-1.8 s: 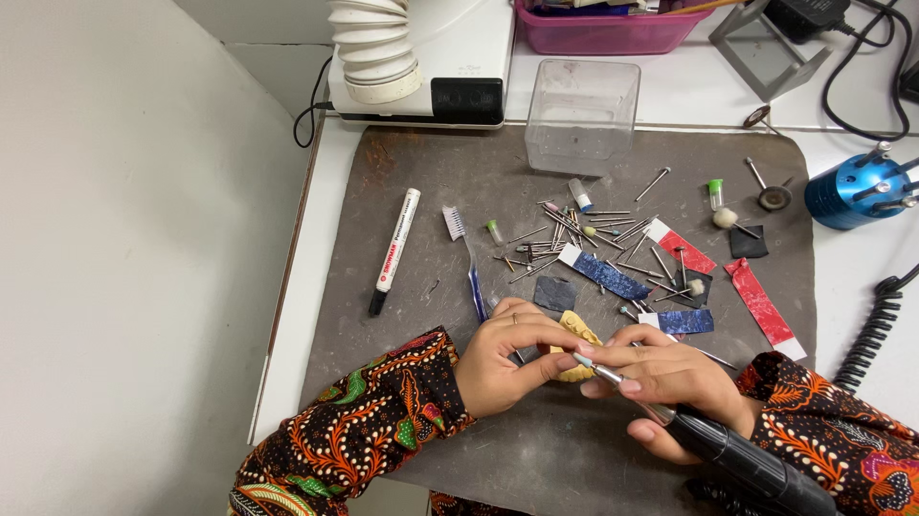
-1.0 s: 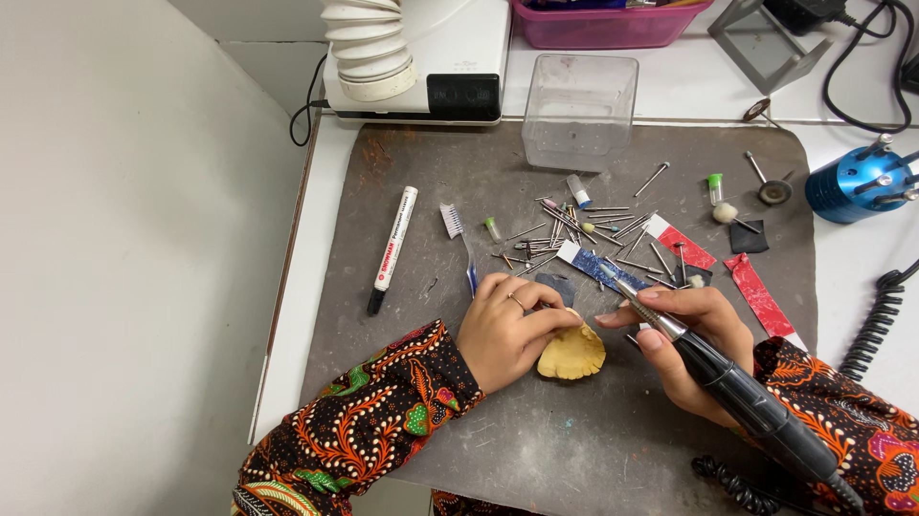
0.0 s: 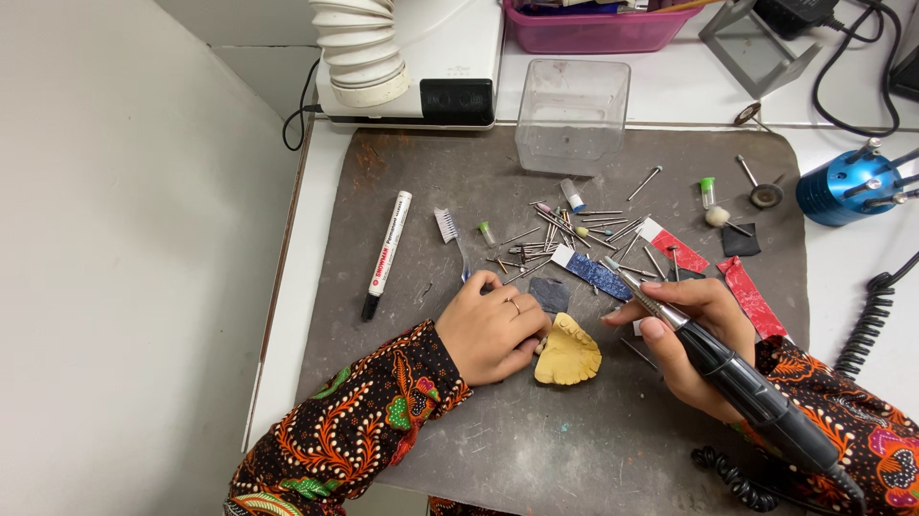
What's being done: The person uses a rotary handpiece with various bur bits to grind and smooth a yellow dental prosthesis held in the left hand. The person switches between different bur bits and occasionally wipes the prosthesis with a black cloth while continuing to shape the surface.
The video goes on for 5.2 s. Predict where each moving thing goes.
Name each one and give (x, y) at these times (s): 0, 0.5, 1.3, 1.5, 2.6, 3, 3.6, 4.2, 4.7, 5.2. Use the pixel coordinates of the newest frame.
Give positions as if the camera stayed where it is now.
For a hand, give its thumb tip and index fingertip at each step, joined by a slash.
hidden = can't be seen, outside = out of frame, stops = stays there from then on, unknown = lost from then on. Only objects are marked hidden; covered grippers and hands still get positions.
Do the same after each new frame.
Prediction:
yellow dental model: (567, 354) (567, 354) (567, 354) (567, 354) (567, 354) (567, 354) (576, 354) (577, 367) (587, 370) (577, 359)
small ivory dental crown piece: hidden hidden (554, 315) (560, 321) (576, 327) (578, 327) hidden hidden hidden hidden
left hand: (534, 343)/(540, 327) (538, 357)/(545, 333) (543, 316)/(554, 305) (550, 326)/(559, 314) (561, 326)/(574, 316) (554, 330)/(583, 314) (554, 340)/(579, 318) (576, 376)/(566, 324) (578, 379)/(575, 343) (558, 369)/(569, 334)
right hand: (649, 322)/(655, 290) (654, 316)/(657, 286) (644, 314)/(645, 288) stops

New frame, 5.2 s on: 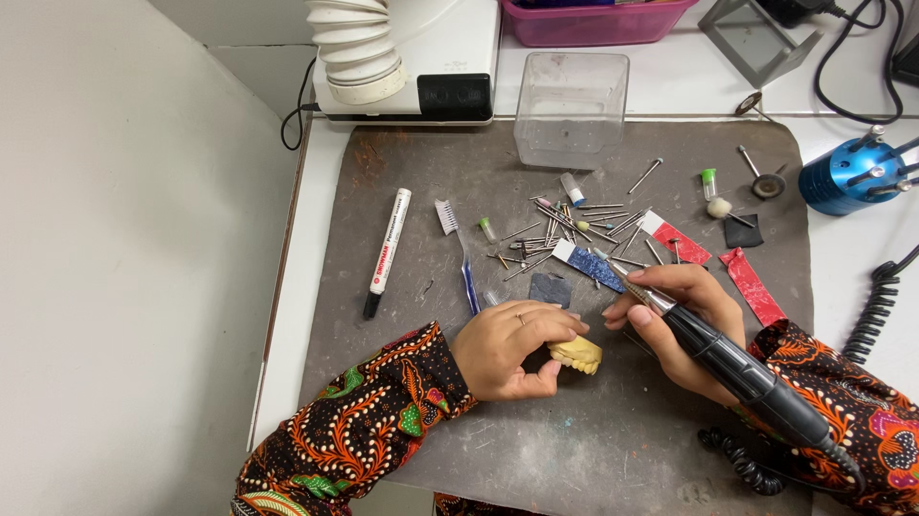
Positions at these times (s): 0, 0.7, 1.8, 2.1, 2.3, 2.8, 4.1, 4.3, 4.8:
black rotary handpiece: (721, 355) (678, 391) (668, 397) (671, 390) (672, 390) (687, 397) (691, 391) (671, 403) (661, 398)
yellow dental model: (576, 354) (573, 343) (579, 330) (579, 326) (578, 329) (578, 339) (583, 333) (582, 352) (587, 360)
left hand: (557, 365)/(568, 330) (556, 356)/(565, 322) (553, 348)/(562, 337) (551, 343)/(560, 326) (551, 340)/(556, 324) (560, 341)/(551, 317) (560, 350)/(562, 319) (564, 386)/(563, 331) (571, 399)/(573, 356)
right hand: (638, 310)/(637, 278) (593, 370)/(595, 323) (593, 363)/(594, 317) (591, 356)/(595, 313) (591, 357)/(594, 316) (594, 352)/(593, 320) (603, 357)/(600, 318) (612, 380)/(606, 331) (619, 379)/(604, 336)

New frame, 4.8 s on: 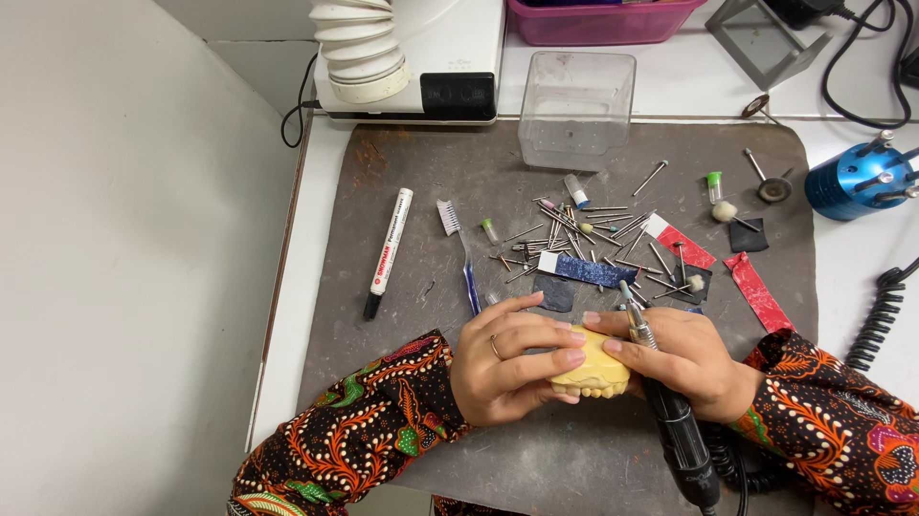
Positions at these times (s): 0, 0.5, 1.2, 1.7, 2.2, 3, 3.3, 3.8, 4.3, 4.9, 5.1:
black rotary handpiece: (671, 410) (664, 426) (622, 418) (615, 433) stops
yellow dental model: (592, 364) (554, 378) (533, 339) (561, 360) (599, 376) (602, 385) (601, 383) (575, 367) (571, 361) stops
small ivory dental crown piece: (547, 375) (533, 378) (514, 329) (544, 333) (575, 336) (580, 348) (572, 345) (556, 330) (562, 327) stops
left hand: (575, 404)/(579, 361) (551, 401)/(542, 343) (524, 339)/(514, 297) (549, 335)/(550, 319) (554, 363)/(568, 315) (566, 378)/(572, 337) (557, 388)/(564, 331) (557, 343)/(550, 314) (563, 337)/(565, 308) stops
right hand: (623, 383)/(609, 340) (593, 402)/(587, 351) (615, 359)/(575, 317) (595, 362)/(582, 339) (614, 366)/(617, 338) (615, 372)/(615, 344) (617, 361)/(615, 339) (612, 372)/(590, 351) (616, 372)/(584, 348) (614, 358)/(583, 334) (615, 357)/(586, 334)

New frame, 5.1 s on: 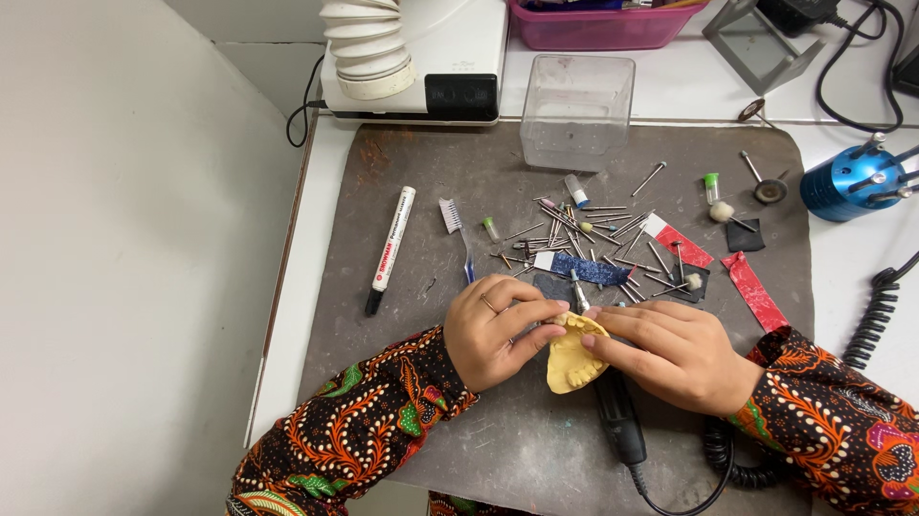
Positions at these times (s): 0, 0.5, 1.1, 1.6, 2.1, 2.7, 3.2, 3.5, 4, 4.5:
small ivory dental crown piece: (559, 320) (560, 323) (557, 355) (560, 366) (563, 377) stops
left hand: (562, 331)/(560, 303) (562, 349)/(563, 293) (572, 371)/(572, 314) (578, 396)/(587, 339) (575, 394)/(581, 330) (575, 394)/(582, 332) (577, 396)/(586, 336) (577, 398)/(585, 332) (573, 395)/(588, 331) (570, 392)/(582, 328)
right hand: (615, 354)/(587, 330) (615, 359)/(593, 336) (609, 367)/(607, 317) (600, 368)/(594, 321) (600, 370)/(595, 324) (600, 371)/(597, 324) (602, 369)/(596, 324) (603, 369)/(598, 322) (606, 363)/(601, 320) (602, 371)/(599, 322)

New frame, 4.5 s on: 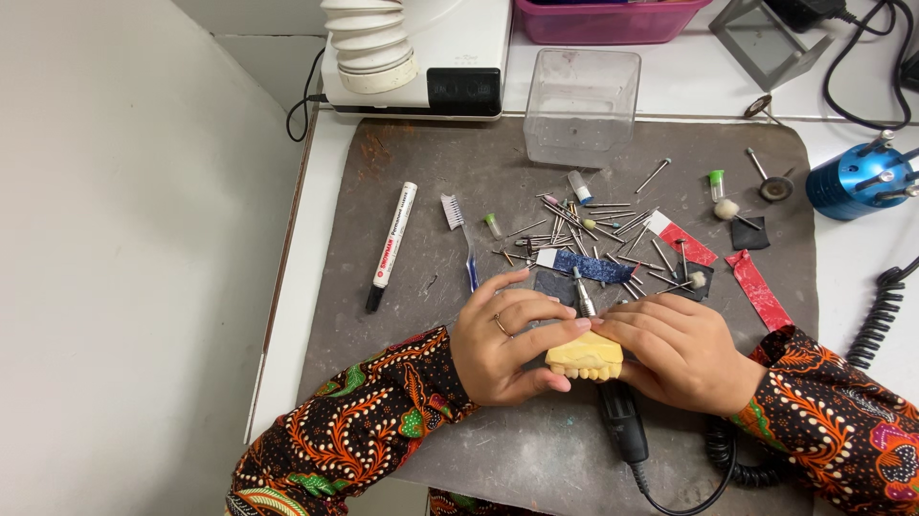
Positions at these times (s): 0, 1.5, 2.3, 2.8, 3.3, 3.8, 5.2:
black rotary handpiece: (616, 401) (616, 401) (620, 377) (608, 401) (652, 413) (639, 420) (631, 418)
yellow dental model: (584, 355) (568, 356) (571, 361) (566, 365) (576, 350) stops
small ivory dental crown piece: (567, 371) hidden hidden hidden (558, 323) stops
left hand: (571, 391)/(584, 326) (560, 339)/(575, 318) (558, 335)/(564, 320) (557, 333)/(560, 319) (560, 334)/(555, 316) stops
right hand: (604, 370)/(601, 321) (596, 379)/(595, 342) (626, 338)/(608, 318) (625, 369)/(584, 355) (614, 385)/(611, 349) (606, 398)/(611, 371) (608, 386)/(599, 368)

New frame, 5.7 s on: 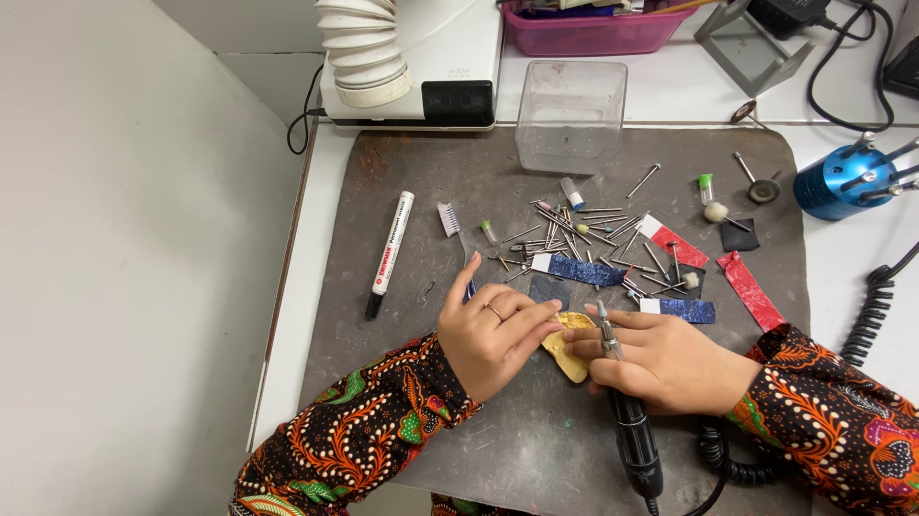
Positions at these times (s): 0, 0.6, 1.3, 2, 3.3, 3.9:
black rotary handpiece: (627, 416) (691, 403) (696, 414) (697, 413) (696, 428) (693, 417)
small ivory dental crown piece: (554, 317) (551, 314) (552, 317) (561, 327) (566, 347) (570, 349)
left hand: (554, 327)/(552, 304) (551, 325)/(554, 297) (550, 327)/(555, 298) (562, 342)/(559, 316) (569, 363)/(559, 343) (566, 360)/(565, 344)
right hand: (599, 391)/(596, 369) (605, 387)/(591, 319) (614, 405)/(603, 337) (615, 387)/(601, 336) (608, 403)/(622, 372) (612, 391)/(630, 363)

